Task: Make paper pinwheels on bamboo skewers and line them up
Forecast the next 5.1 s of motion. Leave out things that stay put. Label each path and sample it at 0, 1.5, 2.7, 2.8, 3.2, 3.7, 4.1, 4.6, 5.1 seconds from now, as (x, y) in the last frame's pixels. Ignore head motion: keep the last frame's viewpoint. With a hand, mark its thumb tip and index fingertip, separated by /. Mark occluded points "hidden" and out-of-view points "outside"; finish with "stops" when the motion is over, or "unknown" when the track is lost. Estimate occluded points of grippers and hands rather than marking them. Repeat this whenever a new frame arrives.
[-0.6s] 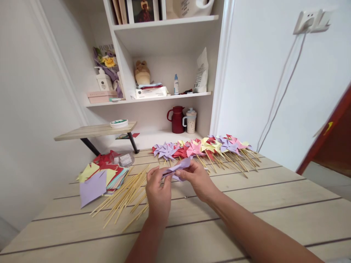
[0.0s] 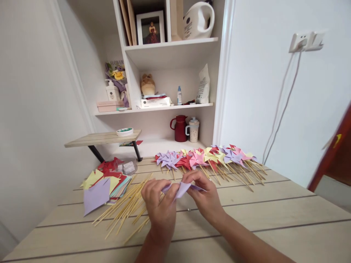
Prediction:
purple paper pinwheel: (182, 188) (184, 188) (185, 194) (185, 194) (184, 181) (184, 179) (185, 179) (188, 177) (191, 173)
left hand: (173, 186)/(179, 187) (175, 186)/(181, 186) (176, 188)/(181, 187) (175, 188)/(181, 187) (176, 183)/(179, 183) (169, 177)/(170, 175) (169, 178)/(170, 180) (122, 185)/(124, 185) (141, 187)/(144, 189)
right hand: (184, 186)/(187, 185) (185, 185)/(184, 185) (187, 188)/(184, 191) (187, 188)/(184, 190) (181, 184)/(184, 182) (183, 180)/(184, 177) (184, 181)/(186, 179) (187, 178)/(191, 177) (190, 175)/(193, 175)

